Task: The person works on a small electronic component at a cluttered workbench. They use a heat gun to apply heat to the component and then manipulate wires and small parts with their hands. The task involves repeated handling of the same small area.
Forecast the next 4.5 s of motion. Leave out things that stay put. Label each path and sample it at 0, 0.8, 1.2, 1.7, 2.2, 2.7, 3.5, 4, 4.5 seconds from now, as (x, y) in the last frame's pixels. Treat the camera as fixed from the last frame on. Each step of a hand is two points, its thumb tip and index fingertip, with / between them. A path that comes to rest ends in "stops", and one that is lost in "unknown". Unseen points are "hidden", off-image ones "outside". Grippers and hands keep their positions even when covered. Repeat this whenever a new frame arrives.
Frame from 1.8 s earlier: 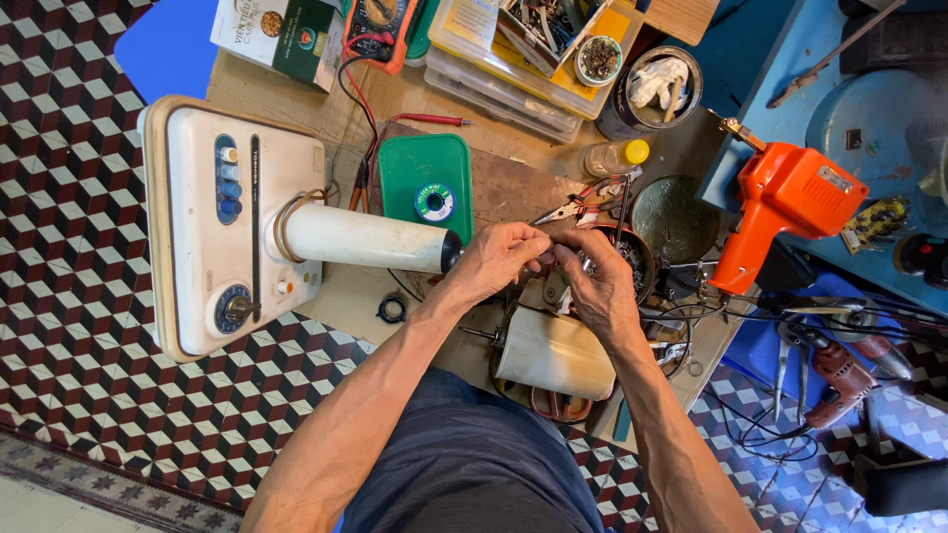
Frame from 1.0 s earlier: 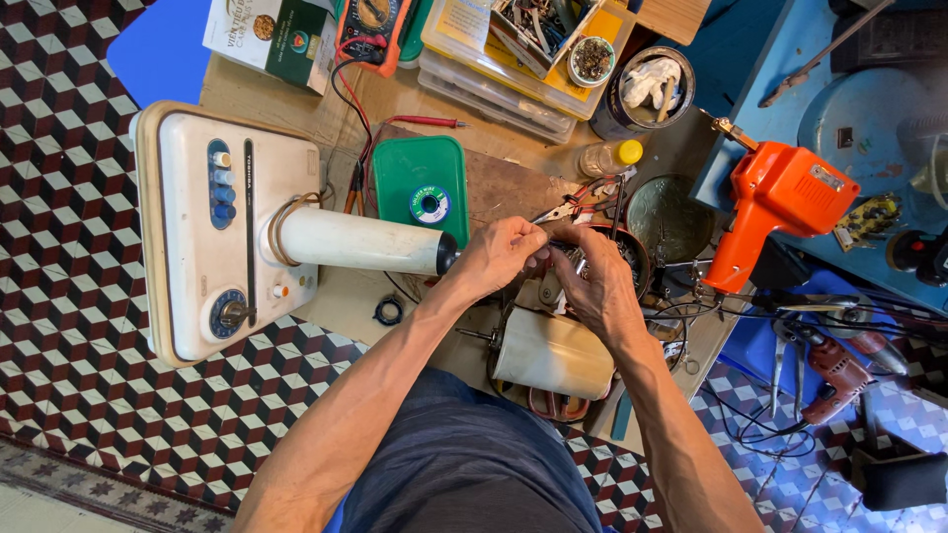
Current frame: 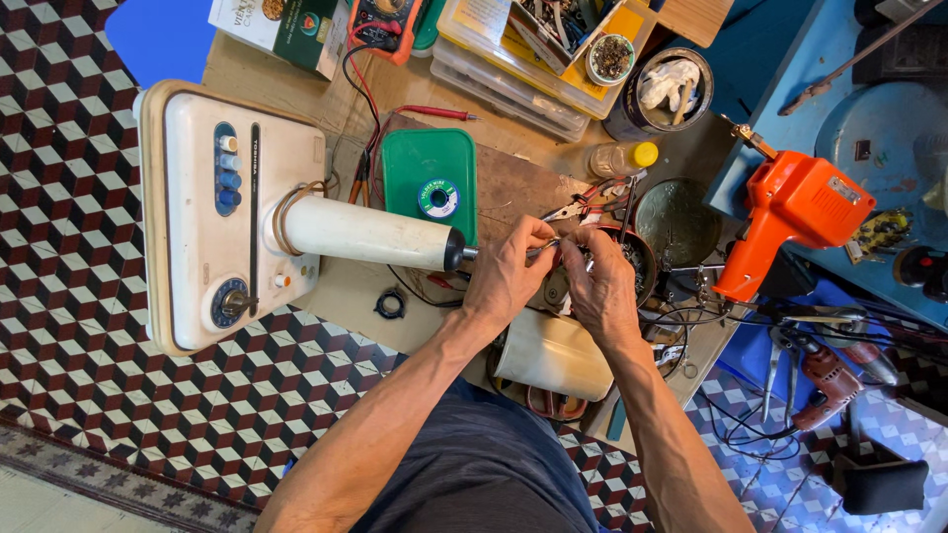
white fan base with neck: (270, 222) (270, 222) (270, 222) (270, 222) (270, 222) (270, 222) (247, 218) (265, 214) (277, 210)
thin fan wires with small component: (557, 241) (561, 242) (564, 246) (566, 243) (561, 241) (566, 248) (559, 255) (568, 261) (561, 292)
left hand: (552, 249)/(542, 231) (555, 251)/(554, 242) (555, 250)/(553, 243) (554, 249)/(554, 238) (548, 247)/(549, 237) (545, 249)/(539, 241) (487, 299)/(493, 233) (390, 270)/(422, 216) (400, 275)/(440, 225)
right hand: (564, 249)/(568, 240) (565, 249)/(573, 241) (585, 244)/(573, 241) (574, 251)/(577, 242) (578, 245)/(579, 233) (591, 243)/(599, 230) (589, 267)/(594, 257) (589, 269)/(589, 262) (589, 278)/(592, 266)

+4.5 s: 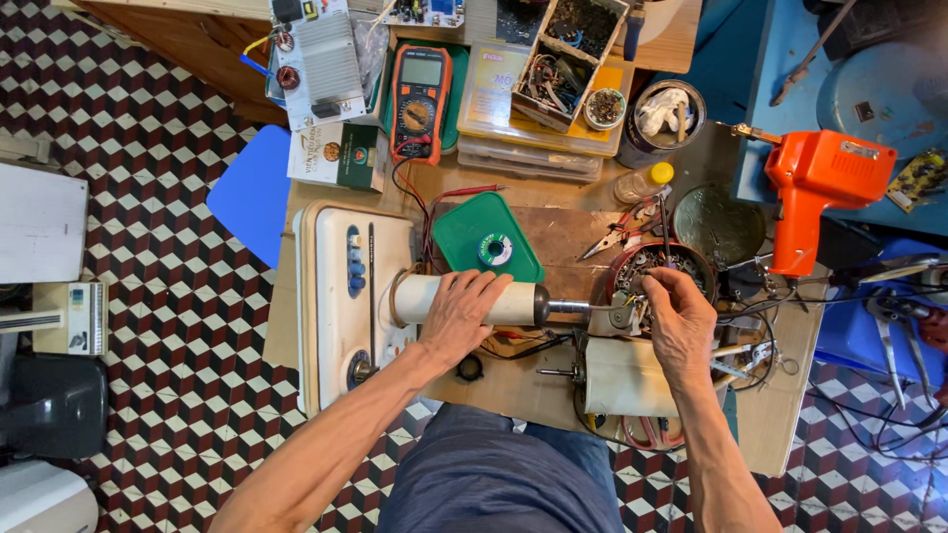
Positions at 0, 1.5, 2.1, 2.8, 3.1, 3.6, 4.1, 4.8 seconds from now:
thin fan wires with small component: (628, 301) (626, 268) stops
left hand: (484, 330)/(505, 276) (616, 273)/(613, 265) (615, 274)/(614, 271) (617, 276)/(615, 271) (617, 266)/(615, 274) stops

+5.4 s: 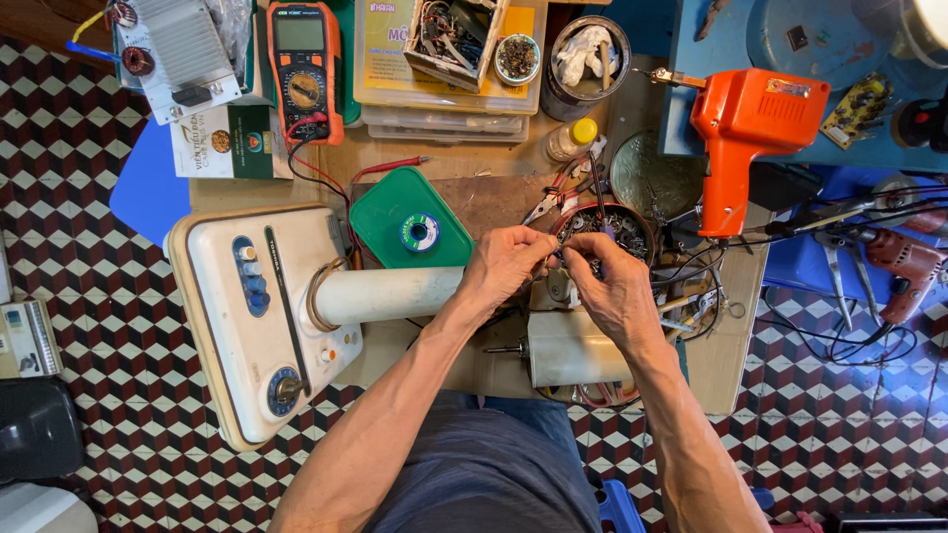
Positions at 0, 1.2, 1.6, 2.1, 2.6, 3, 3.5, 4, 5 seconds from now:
thin fan wires with small component: (560, 247) (560, 247) (556, 245) (553, 241) (579, 231) (570, 231) (565, 227) (572, 224) (563, 229)
left hand: (554, 240)/(554, 250) (551, 253)/(550, 250) (542, 244)/(544, 245) (547, 245)/(540, 232) (574, 237)/(583, 216) (559, 227)/(553, 230) (545, 218)/(540, 218) (566, 232)/(573, 211) (553, 235)/(547, 225)
right hand: (570, 256)/(574, 245) (570, 249)/(575, 240) (568, 254)/(567, 239) (567, 249)/(566, 239) (584, 236)/(583, 230) (584, 237)/(587, 225) (585, 234)/(587, 220) (581, 235)/(585, 221) (576, 239)/(580, 224)

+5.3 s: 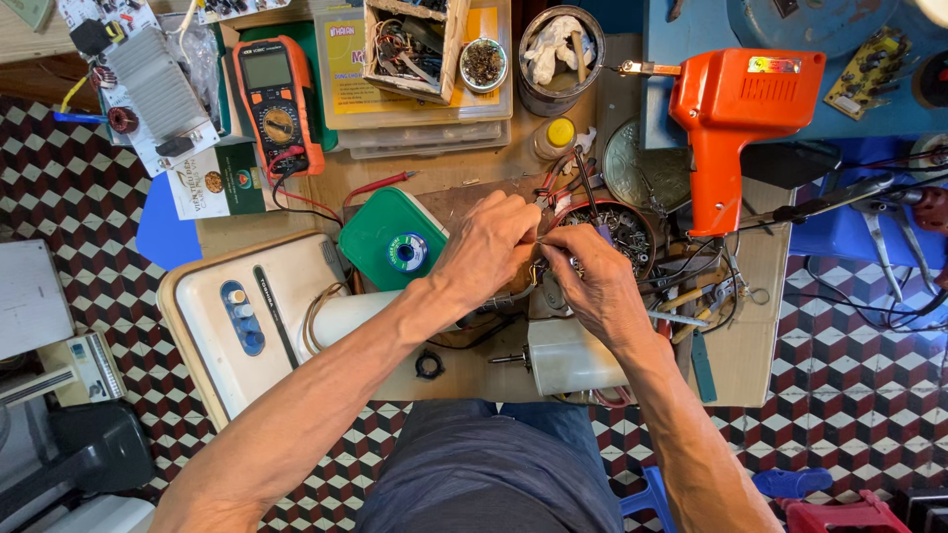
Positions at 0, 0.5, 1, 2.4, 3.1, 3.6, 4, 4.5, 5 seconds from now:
thin fan wires with small component: (536, 244) (538, 244) (539, 242) (534, 260) (536, 283) (542, 290) (553, 288) (558, 294) (552, 274)
left hand: (530, 246)/(523, 237) (527, 250)/(531, 238) (526, 250)/(523, 225) (522, 263)/(526, 258) (528, 290)/(533, 277) (536, 296)/(540, 282) (547, 295)/(545, 284) (549, 296)/(547, 285) (536, 290)/(541, 278)
right hand: (547, 254)/(550, 240) (546, 253)/(549, 237) (555, 247)/(557, 237) (543, 268)/(544, 253) (538, 298)/(540, 275) (544, 307)/(542, 294) (562, 300)/(565, 294) (564, 309)/(580, 282) (571, 278)/(572, 260)

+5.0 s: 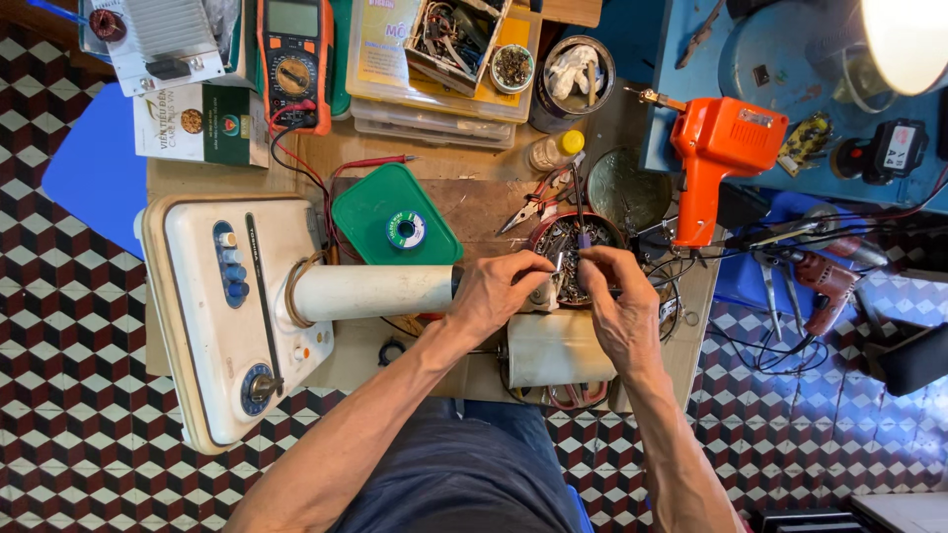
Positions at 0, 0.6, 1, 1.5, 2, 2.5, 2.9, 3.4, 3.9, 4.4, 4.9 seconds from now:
thin fan wires with small component: (558, 266) (539, 242) (542, 254) (542, 249) (541, 249) (540, 249) (542, 248) (550, 239) (556, 246) (552, 254) (551, 246)
blue desk lamp: (907, 41) (907, 41) (907, 41) (907, 41) (907, 41) (907, 41) (907, 41) (907, 41) outside outside (918, 106)
left hand: (543, 279)/(545, 270) (526, 261)/(528, 254) (529, 258)/(529, 255) (530, 252)/(530, 249) (533, 255)/(533, 252) (531, 252)/(531, 249) (536, 251)/(534, 243) stops
right hand: (586, 267)/(587, 252) (550, 236)/(550, 221) (554, 260)/(553, 249) (559, 259)/(556, 253) (554, 251)/(554, 240) (553, 253)/(550, 246) (553, 258)/(549, 251) (617, 244)/(620, 222) outside outside (935, 49)/(908, 28)

